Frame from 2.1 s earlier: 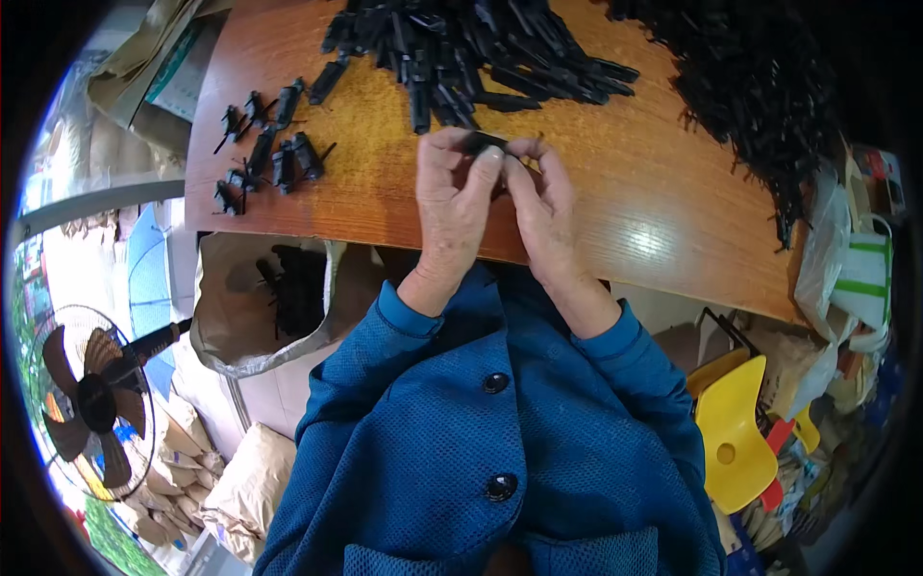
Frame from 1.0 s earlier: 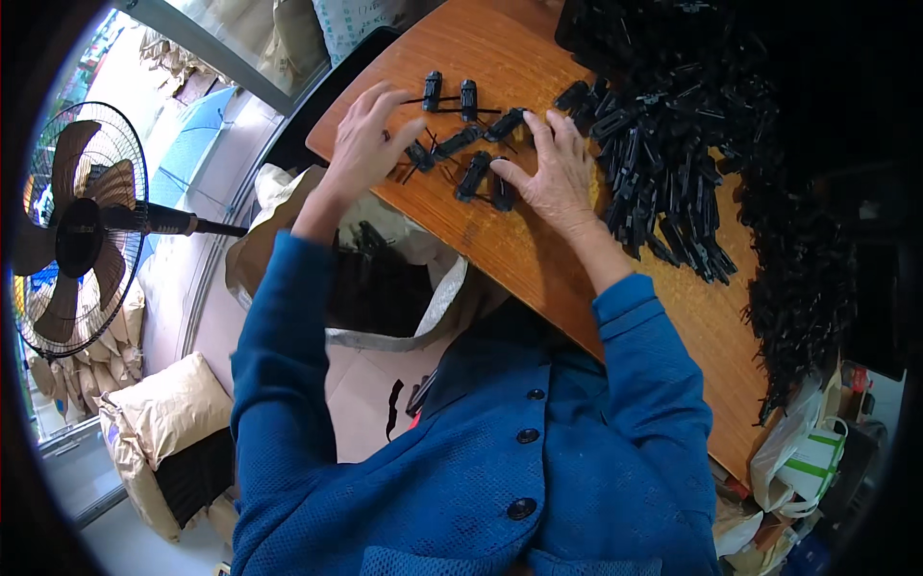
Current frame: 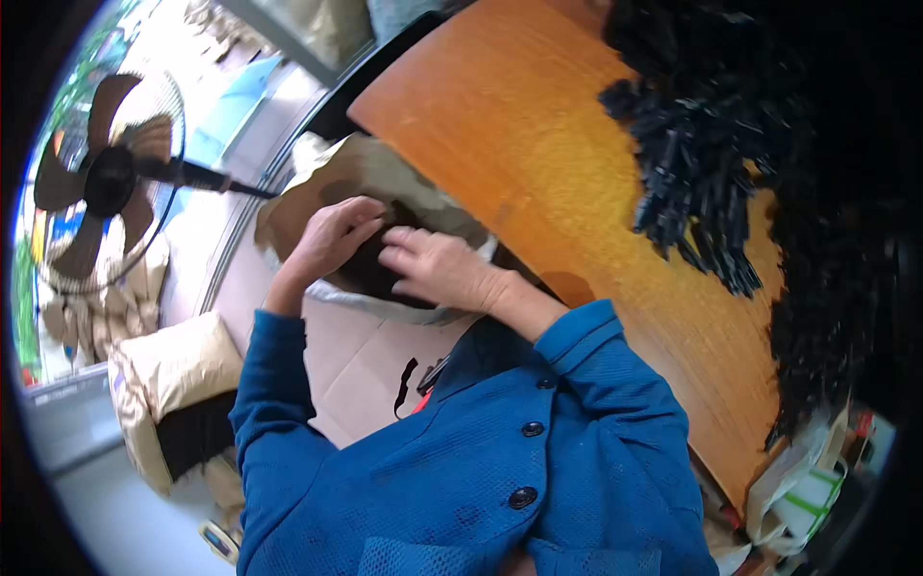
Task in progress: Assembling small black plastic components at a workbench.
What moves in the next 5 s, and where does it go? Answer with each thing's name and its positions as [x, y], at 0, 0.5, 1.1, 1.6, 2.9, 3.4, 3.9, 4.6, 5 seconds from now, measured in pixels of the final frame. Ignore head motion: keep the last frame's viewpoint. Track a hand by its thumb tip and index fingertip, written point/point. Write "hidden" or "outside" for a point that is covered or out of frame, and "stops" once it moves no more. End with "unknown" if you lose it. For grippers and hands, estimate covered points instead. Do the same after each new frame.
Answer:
oblong black plastic shell: hidden hidden hidden [807, 286] [732, 345] [730, 320] [721, 325] [784, 313] [783, 292]
black plastic part with crossbar: hidden hidden hidden [799, 289] [755, 293] [706, 314] [687, 332] [732, 316] hidden
left hand: [376, 224]/[377, 212] [672, 202]/[691, 180] [741, 270]/[751, 254] [764, 263]/[761, 259] [693, 320]/[691, 311] [687, 306]/[691, 296] [688, 319]/[688, 301] [746, 300]/[749, 291] [768, 268]/[774, 260]
right hand: [401, 287]/[388, 258] [737, 277]/[755, 262] [783, 297]/[790, 290] [799, 309]/[798, 304] [750, 298]/[760, 294] [700, 318]/[712, 318] [681, 331]/[701, 324] [722, 326]/[733, 313] [778, 312]/[779, 292]

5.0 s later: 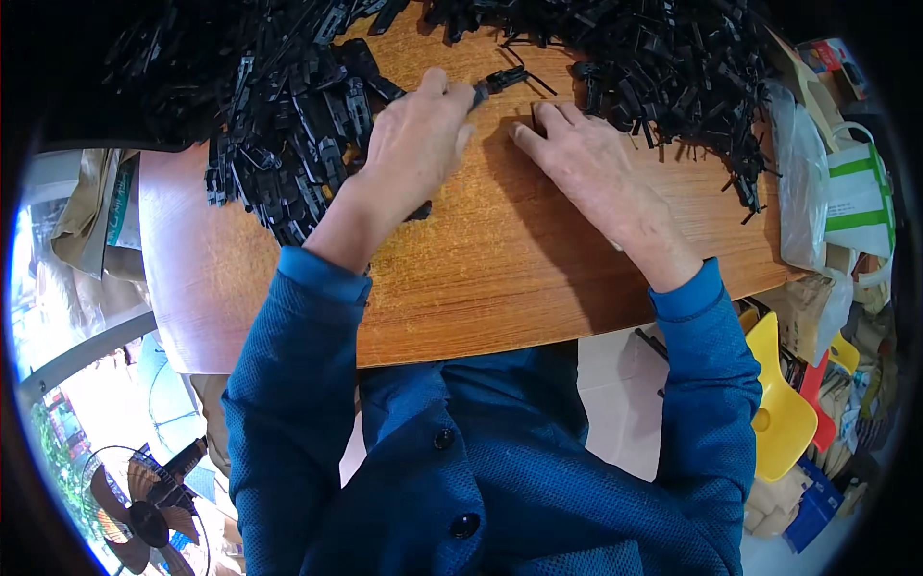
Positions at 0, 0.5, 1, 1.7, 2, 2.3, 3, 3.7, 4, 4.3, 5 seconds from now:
oblong black plastic shell: [418, 210] [429, 277] [399, 364] [429, 372] [408, 355] hidden hidden [220, 311] stops
oblong black plastic shell: [477, 94] [472, 182] [429, 315] [438, 288] [424, 274] [420, 293] [234, 288] stops
black plastic part with crossbar: [541, 118] [554, 180] [475, 290] [479, 301] [450, 294] [455, 299] hidden hidden hidden hidden hidden
oblong black plastic shell: hidden hidden hidden hidden hidden hidden hidden [301, 303] [314, 317] [325, 309] [335, 297]
black plastic part with crossbar: [506, 78] [506, 78] [506, 78] [506, 78] [506, 78] [506, 78] [508, 68] [418, 263] [404, 256] [389, 255] [391, 280]
left hand: [464, 126]/[461, 104] [467, 235]/[461, 208] [379, 361]/[406, 369] [399, 363]/[425, 354] [394, 332]/[400, 320] [397, 332]/[392, 317] [233, 298]/[213, 279] [288, 302]/[295, 300] [301, 317]/[303, 313] [324, 316]/[318, 311] [341, 313]/[332, 300]
right hand: [563, 145]/[527, 122] [553, 235]/[570, 195] [436, 410]/[434, 392] [445, 361]/[429, 374] [452, 355]/[435, 301] [409, 343]/[411, 301] [491, 92]/[481, 70] [366, 338]/[368, 318] [355, 339]/[363, 319] [352, 338]/[357, 322] [368, 351]/[357, 315]

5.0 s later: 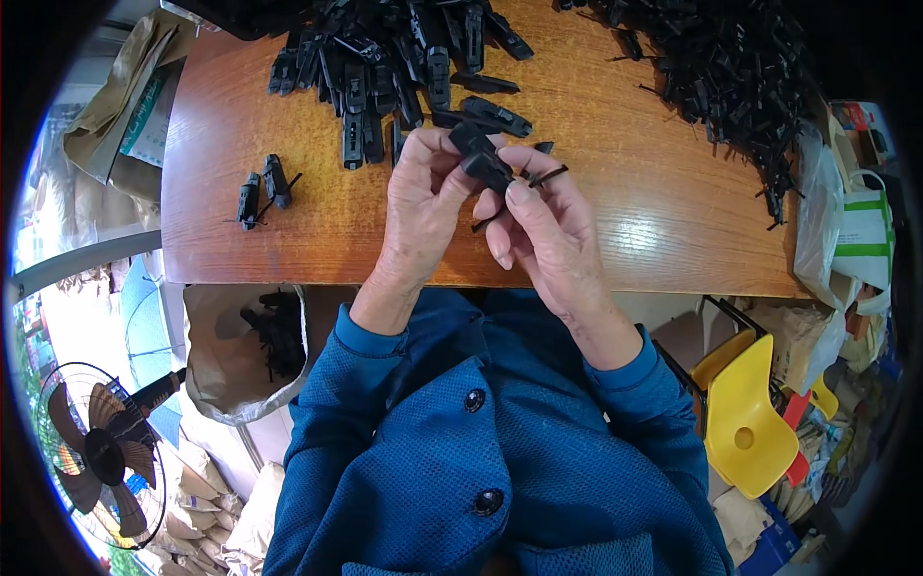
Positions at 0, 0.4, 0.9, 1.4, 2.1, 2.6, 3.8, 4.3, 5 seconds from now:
oblong black plastic shell: [470, 141] [458, 155] [458, 159] [461, 163] [418, 149] hidden [455, 238] hidden hidden
black plastic part with crossbar: [490, 171] [484, 164] [490, 154] [525, 145] [514, 120] hidden hidden hidden hidden
oblong black plastic shell: [541, 148] [541, 148] [541, 148] [541, 148] [541, 148] [527, 138] [490, 158] [502, 166] [444, 165]
black plastic part with crossbar: hidden hidden hidden hidden hidden hidden [544, 200] [543, 189] [498, 179]
left hand: [472, 159]/[462, 145] [460, 164]/[455, 145] [463, 146]/[459, 128] [510, 126]/[494, 96] [509, 69]/[507, 64] [545, 138]/[535, 130] [515, 190]/[498, 174] [523, 198]/[518, 172] [472, 164]/[468, 132]
right hand: [519, 187]/[501, 157] [511, 166]/[495, 149] [519, 147]/[499, 135] [530, 148]/[539, 108] [618, 89]/[616, 68] [643, 37]/[639, 21] [581, 209]/[563, 183] [564, 194]/[545, 180] [480, 197]/[495, 163]

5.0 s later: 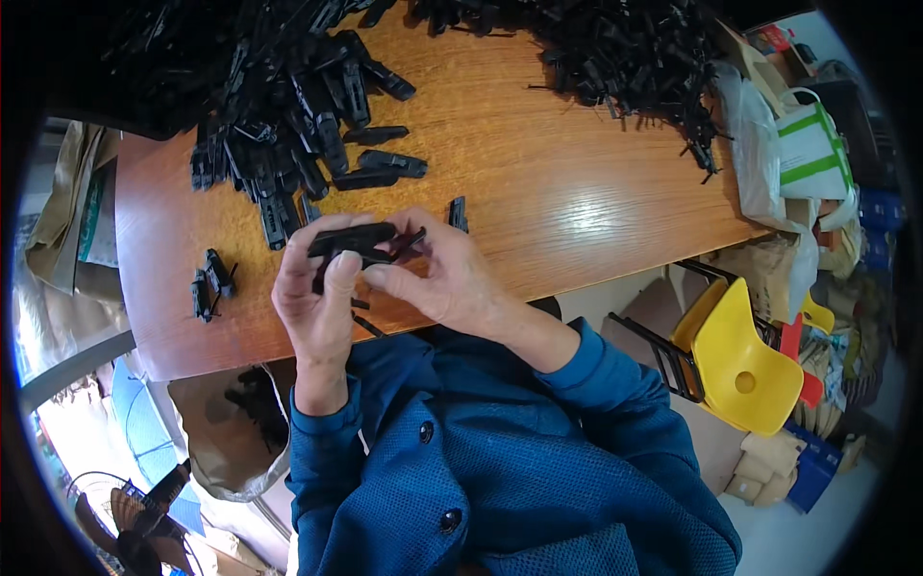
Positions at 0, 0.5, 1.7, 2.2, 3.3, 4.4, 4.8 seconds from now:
oblong black plastic shell: [352, 238] [174, 247] [200, 235] stops
oblong black plastic shell: [459, 216] [459, 216] [368, 218] [346, 247] [444, 184] [371, 289] [346, 331]
black plastic part with crossbar: hidden hidden [381, 261] [365, 274] [477, 194] hidden hidden
oblong black plastic shell: hidden hidden [361, 180] [361, 180] [361, 180] [362, 181] [352, 245]
black plastic part with crossbar: hidden hidden hidden hidden hidden [618, 75] [405, 225]
left hand: [351, 253]/[342, 222] [185, 232]/[177, 224] [366, 266]/[348, 240] [353, 280]/[329, 260] [458, 190]/[434, 153] [367, 178]/[363, 171] [303, 273]/[341, 258]
right hand: [372, 276]/[381, 236] [545, 106]/[539, 77] [407, 260]/[395, 243] [381, 276]/[366, 259] [476, 202]/[481, 173] [604, 90]/[601, 69] [416, 251]/[400, 207]

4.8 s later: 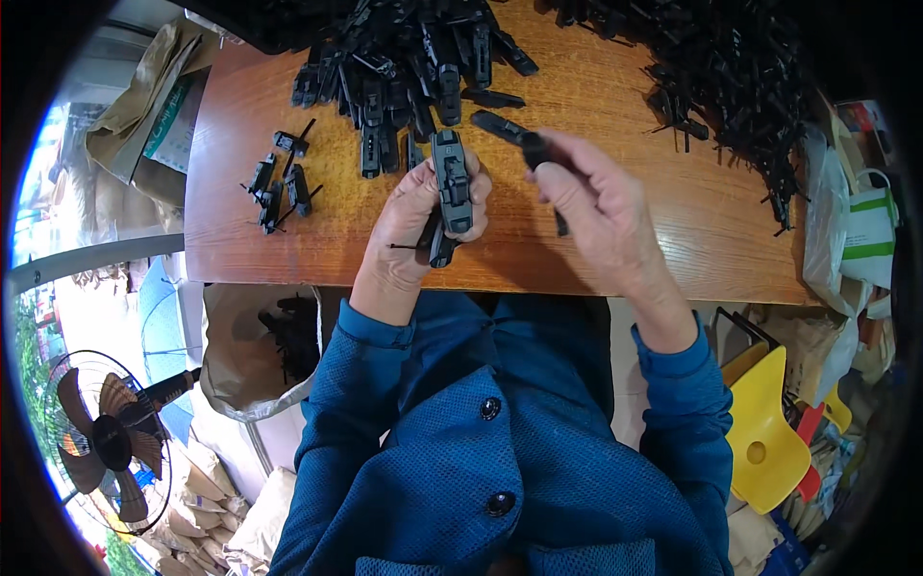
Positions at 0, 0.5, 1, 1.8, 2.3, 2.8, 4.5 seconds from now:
oblong black plastic shell: [298, 190] [298, 190] [298, 190] [298, 190] [304, 208] hidden hidden
oblong black plastic shell: [438, 245] [427, 275] [386, 299] [329, 333] [230, 360] hidden hidden
oblong black plastic shell: [453, 181] [453, 197] [472, 204] [397, 217] [252, 304] hidden hidden
black plastic part with crossbar: [538, 153] [453, 216] [491, 239] [362, 256] hidden hidden hidden
left hand: [429, 166]/[466, 167] [430, 202]/[445, 193] [451, 229]/[462, 215] [318, 260]/[324, 240] [200, 316]/[203, 309] [215, 366]/[216, 361] [394, 210]/[386, 208]
right hand: [544, 175]/[534, 138] [455, 236]/[463, 227] [482, 243]/[492, 235] [356, 271]/[366, 256] [223, 243]/[217, 186] [236, 370]/[226, 351] [656, 129]/[657, 117]

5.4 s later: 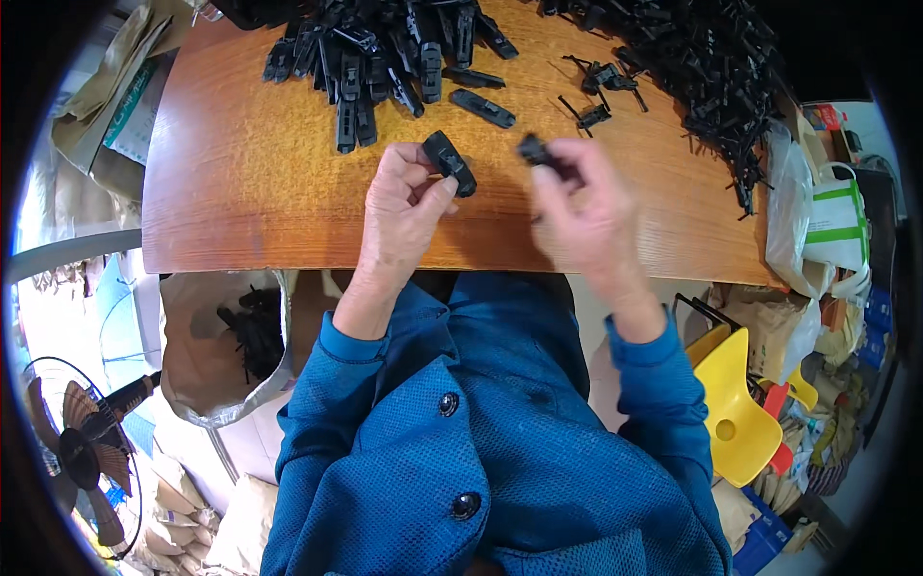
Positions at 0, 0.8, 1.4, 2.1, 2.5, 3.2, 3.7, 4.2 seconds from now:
oblong black plastic shell: [450, 164] [416, 163] [489, 142] [458, 170] [459, 211] [442, 218] [450, 234] [401, 212]
black plastic part with crossbar: [542, 156] [444, 181] [492, 175] hidden hidden hidden hidden hidden
oblong black plastic shell: [483, 108] [483, 108] [483, 108] [473, 116] [464, 138] [454, 145] [468, 161] [413, 161]
black plastic part with crossbar: [593, 115] [593, 115] [593, 115] [593, 115] [595, 118] [475, 155] [504, 172] [448, 173]
left hand: [450, 179]/[439, 160] [417, 163]/[409, 144] [496, 117]/[498, 114] [506, 120]/[492, 103] [493, 152]/[489, 138] [470, 176]/[466, 129] [480, 165]/[479, 147] [410, 135]/[415, 129]
right hand: [543, 170]/[553, 151] [437, 183]/[448, 148] [507, 178]/[520, 154] [621, 135]/[613, 100] [587, 136]/[590, 115] [494, 158]/[481, 150] [491, 171]/[500, 146] [463, 167]/[474, 151]

